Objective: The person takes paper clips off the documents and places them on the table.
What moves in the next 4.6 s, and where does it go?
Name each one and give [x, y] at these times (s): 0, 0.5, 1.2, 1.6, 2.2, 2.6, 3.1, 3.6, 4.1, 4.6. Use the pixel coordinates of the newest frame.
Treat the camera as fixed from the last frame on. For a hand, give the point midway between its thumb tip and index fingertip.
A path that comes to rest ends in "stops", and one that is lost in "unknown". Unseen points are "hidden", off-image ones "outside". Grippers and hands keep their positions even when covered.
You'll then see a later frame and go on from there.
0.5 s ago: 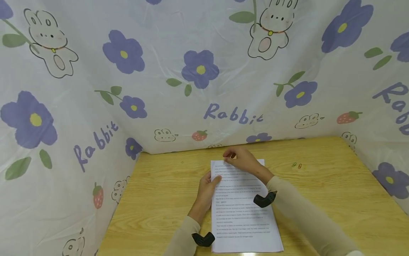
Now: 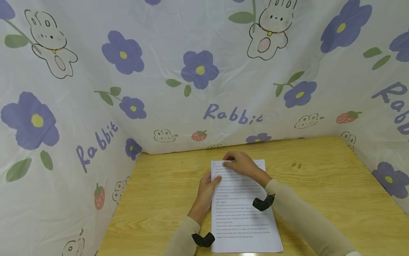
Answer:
small yellowish paper clip: hidden hidden [225, 161] [228, 159] [231, 156] [234, 150] [247, 143] [267, 139] [281, 143] [284, 150]
right hand: [216, 162] [217, 162] [217, 162] [220, 156] [223, 152] [227, 148] [242, 142] [260, 138] [274, 142] [277, 148]

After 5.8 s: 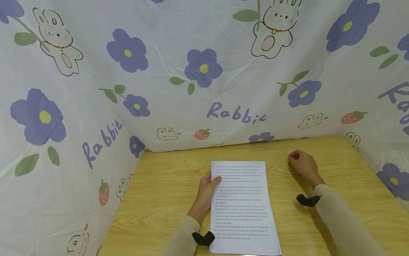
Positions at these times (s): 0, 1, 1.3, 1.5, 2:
stack of printed white paper: [242, 206] [242, 202] [242, 198] [244, 193] [245, 190]
right hand: [283, 157] [256, 163] [252, 169] [254, 165] [255, 163]

